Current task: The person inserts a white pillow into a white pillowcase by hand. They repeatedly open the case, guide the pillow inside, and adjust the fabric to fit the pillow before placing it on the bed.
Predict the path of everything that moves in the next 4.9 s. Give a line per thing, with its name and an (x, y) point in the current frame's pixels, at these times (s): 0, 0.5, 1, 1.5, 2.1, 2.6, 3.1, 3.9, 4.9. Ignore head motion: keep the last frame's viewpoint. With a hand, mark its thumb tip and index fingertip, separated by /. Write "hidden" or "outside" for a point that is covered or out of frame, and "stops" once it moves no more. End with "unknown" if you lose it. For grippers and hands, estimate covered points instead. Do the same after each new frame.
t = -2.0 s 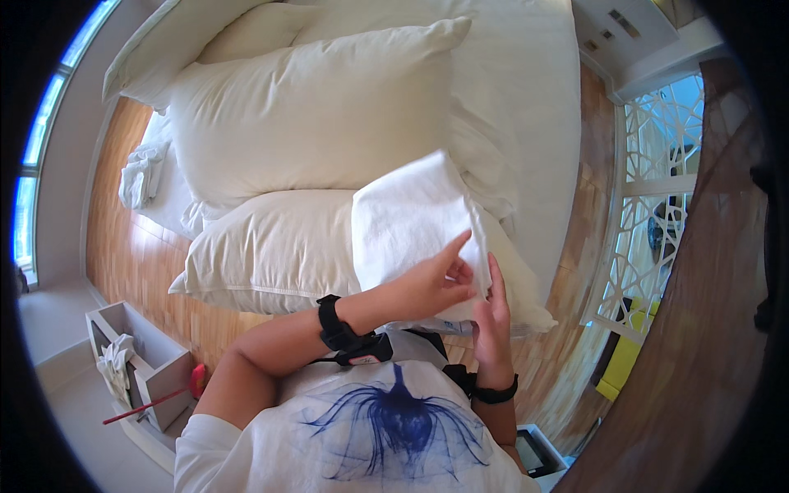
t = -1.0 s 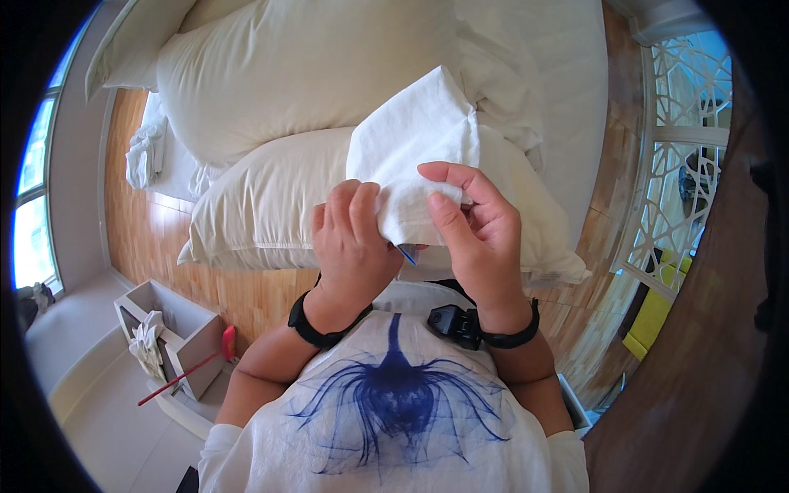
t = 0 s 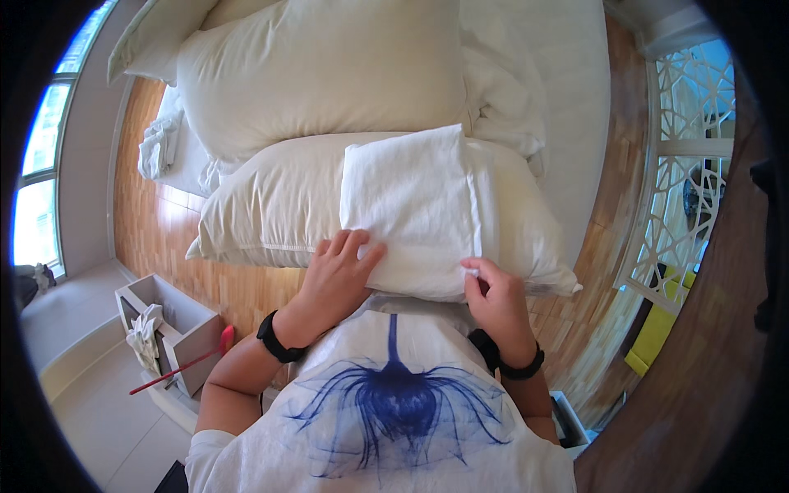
folded white pillowcase: (413, 212) (409, 214) (321, 172) (283, 180) (302, 177) (314, 178) (302, 182) (155, 210) (156, 175)
left hand: (364, 281)/(382, 249) (353, 188)/(341, 179) (321, 180)/(296, 147) (297, 165)/(290, 141) (321, 137)/(319, 130) (293, 150)/(281, 138) (295, 210)/(281, 189) (216, 223)/(214, 196) (174, 179)/(174, 163)
right hand: (470, 274)/(466, 263) (468, 226)/(503, 197) (413, 207)/(437, 159) (364, 200)/(381, 177) (376, 192)/(383, 182) (385, 186)/(406, 190) (374, 214)/(390, 209) (231, 189)/(247, 173) (249, 149)/(257, 133)

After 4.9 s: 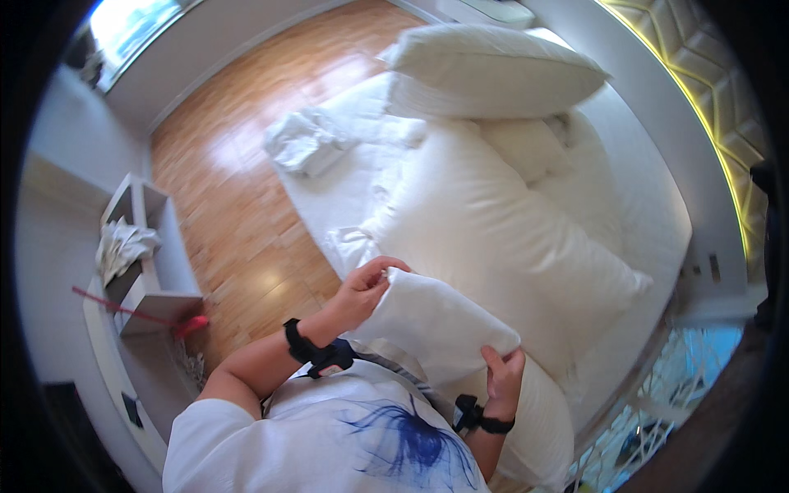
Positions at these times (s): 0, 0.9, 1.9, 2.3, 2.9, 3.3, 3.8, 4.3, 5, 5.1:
folded white pillowcase: (438, 320) (304, 148) (295, 137) stops
white pillow: (524, 413) (524, 413) hidden hidden (476, 387) (477, 395) (476, 387) (468, 375) (415, 326) (419, 320)
left hand: (390, 285)/(404, 271) (309, 214)/(311, 202) (312, 179)/(303, 166) (345, 248)/(346, 228) (380, 335)/(410, 307) (391, 313)/(399, 300) (382, 292)/(386, 288) (388, 294)/(390, 288) (343, 248)/(352, 220) (370, 280)/(389, 250)
right hand: (488, 343)/(494, 329) (367, 155)/(364, 142) (319, 174)/(314, 160) (351, 233)/(351, 227) (401, 345)/(424, 316) (409, 320)/(428, 306) (450, 401)/(478, 389) (470, 415)/(471, 415) (438, 303)/(444, 325) (443, 297)/(450, 316)

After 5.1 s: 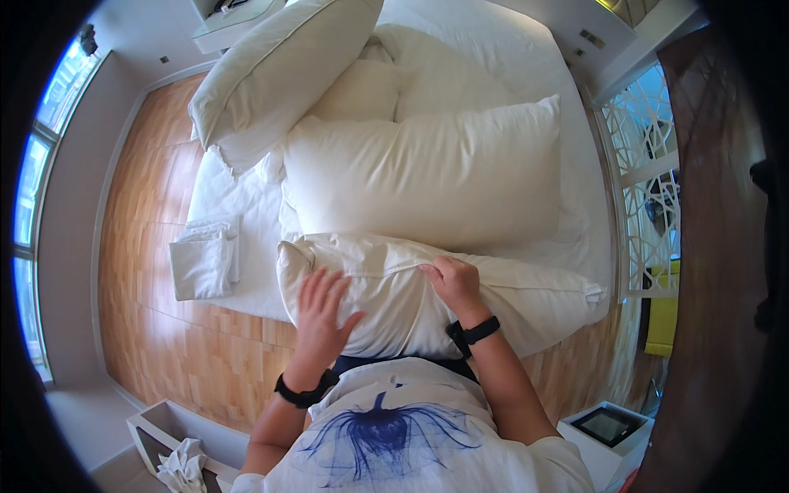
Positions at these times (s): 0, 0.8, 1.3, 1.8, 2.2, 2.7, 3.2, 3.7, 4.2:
white pillow: (425, 175) (424, 182) (438, 186) (443, 196) (441, 192) (443, 189) (451, 192) (447, 185) (443, 180)
left hand: (358, 313)/(346, 279) (393, 203)/(387, 176) (402, 217)/(399, 215) (402, 251)/(404, 247) (409, 238)/(406, 233) (463, 290)/(458, 263) (458, 295)/(458, 280) (452, 302)/(451, 287) (456, 297)/(450, 297)
right hand: (420, 267)/(438, 274) (452, 160)/(459, 130) (475, 189)/(476, 189) (469, 242)/(478, 221) (475, 233)/(471, 224) (478, 233)/(480, 232) (481, 244)/(482, 245) (477, 226)/(477, 224) (471, 216)/(477, 217)

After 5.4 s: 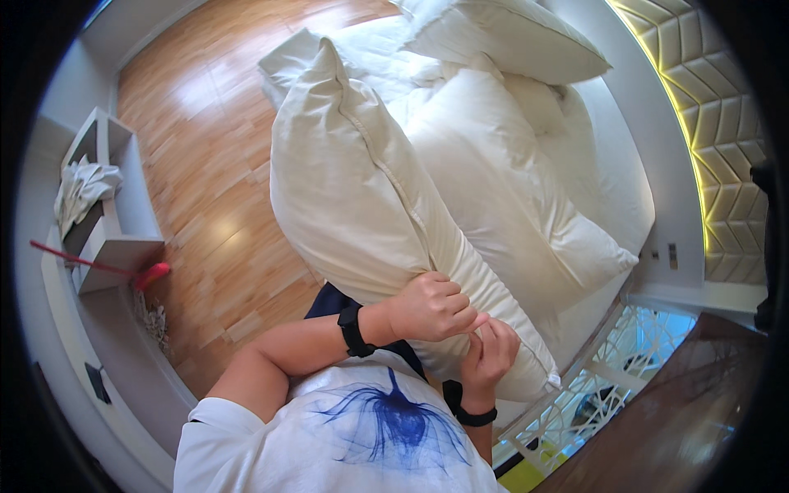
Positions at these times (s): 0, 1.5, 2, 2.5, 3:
white pillow: (388, 228) outside outside outside outside
left hand: (478, 316)/(445, 319) outside outside outside outside
right hand: (472, 333)/(482, 322) (155, 469)/(156, 479) outside outside outside

